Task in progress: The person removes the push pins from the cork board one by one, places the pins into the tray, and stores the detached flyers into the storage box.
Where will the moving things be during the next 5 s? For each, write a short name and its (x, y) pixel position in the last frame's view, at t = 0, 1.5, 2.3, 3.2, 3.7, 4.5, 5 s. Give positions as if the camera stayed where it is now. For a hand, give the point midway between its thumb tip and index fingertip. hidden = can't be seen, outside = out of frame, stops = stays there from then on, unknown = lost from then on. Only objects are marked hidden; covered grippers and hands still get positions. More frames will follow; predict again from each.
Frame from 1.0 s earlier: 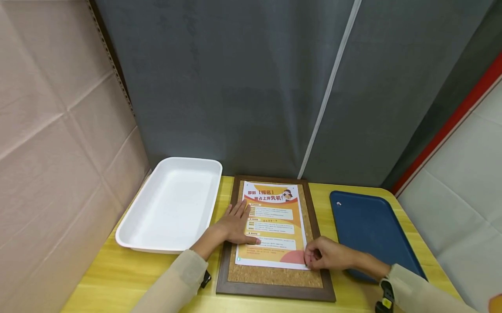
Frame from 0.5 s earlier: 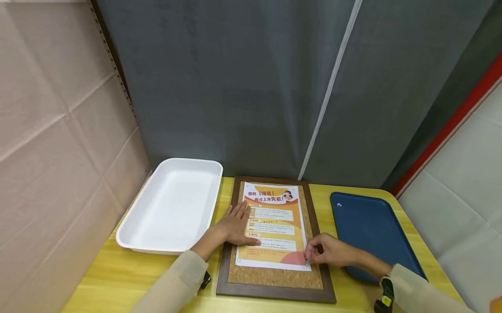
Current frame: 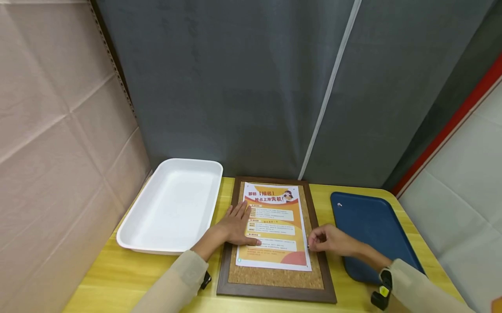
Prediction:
small pale push pin: (308, 248) (334, 213) (342, 207) stops
right hand: (311, 251) (338, 216) (346, 211) (346, 211) (345, 210) (346, 209) (340, 208)

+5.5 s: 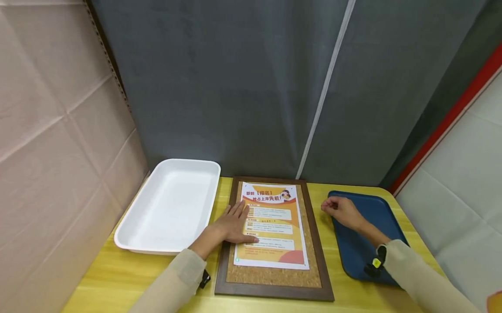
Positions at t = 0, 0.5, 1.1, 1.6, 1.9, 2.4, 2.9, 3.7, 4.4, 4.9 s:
right hand: (323, 210) (304, 220) (282, 236) (266, 250) (257, 256) (246, 261) (241, 261) stops

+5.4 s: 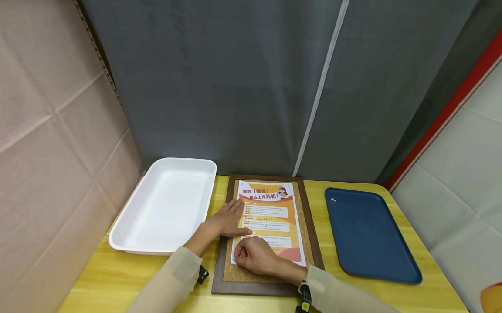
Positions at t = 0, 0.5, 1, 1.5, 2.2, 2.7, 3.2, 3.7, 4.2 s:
small green push pin: hidden (236, 262) (239, 263) (249, 259) (267, 243) (279, 232) (291, 221) (304, 215) (318, 210)
right hand: (238, 262) (238, 265) (240, 266) (250, 264) (269, 248) (281, 235) (295, 225) (307, 218) (321, 211)

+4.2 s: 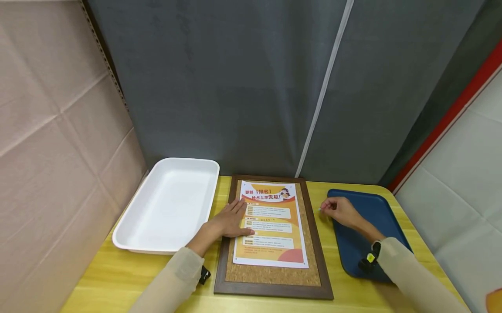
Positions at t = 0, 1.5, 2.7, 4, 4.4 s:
small green push pin: (320, 211) (341, 205) (340, 204) hidden hidden
right hand: (323, 212) (345, 208) (344, 207) (320, 199) (307, 202)

